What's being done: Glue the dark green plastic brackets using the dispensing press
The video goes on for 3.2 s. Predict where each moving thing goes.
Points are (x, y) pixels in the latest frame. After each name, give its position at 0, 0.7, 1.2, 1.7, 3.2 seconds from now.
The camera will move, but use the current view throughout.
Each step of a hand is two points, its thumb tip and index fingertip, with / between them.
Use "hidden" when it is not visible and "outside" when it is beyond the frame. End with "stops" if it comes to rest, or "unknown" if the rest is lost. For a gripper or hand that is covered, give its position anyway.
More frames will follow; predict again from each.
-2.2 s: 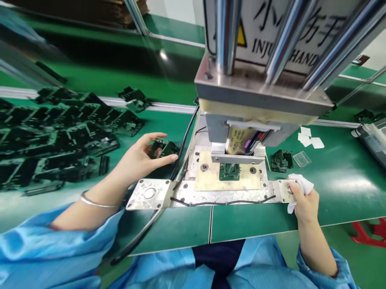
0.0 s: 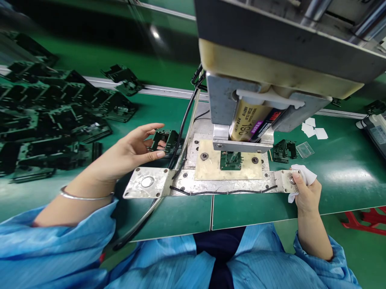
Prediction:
dark green plastic bracket: (230, 161) (230, 161) (230, 161) (232, 165) (297, 200)
dark green plastic bracket: (165, 142) (165, 142) (166, 141) (151, 145) (230, 158)
white wiping cloth: (303, 177) (303, 177) (304, 170) (250, 152) (319, 199)
left hand: (168, 153)/(164, 125) (169, 149)/(166, 126) (168, 151)/(165, 125) (151, 142)/(145, 127) (157, 183)/(159, 164)
right hand: (292, 173)/(293, 168) (292, 172)/(293, 168) (277, 174)/(288, 158) (225, 174)/(239, 166) (294, 214)/(302, 186)

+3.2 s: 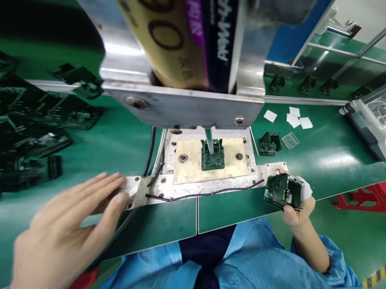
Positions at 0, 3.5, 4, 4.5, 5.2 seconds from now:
dark green plastic bracket: (270, 144) hidden (276, 142) (271, 154) (262, 176)
white wiping cloth: (305, 189) hidden hidden hidden (285, 172)

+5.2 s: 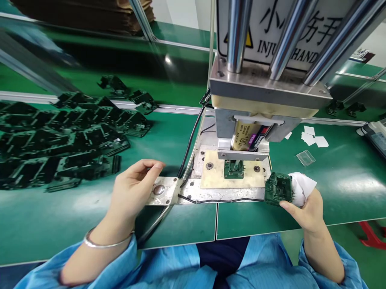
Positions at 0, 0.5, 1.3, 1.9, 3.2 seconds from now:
left hand: (164, 166)/(162, 168) (167, 166)/(166, 168) (170, 167)/(167, 168) (172, 168)/(167, 168) (238, 176)/(234, 156)

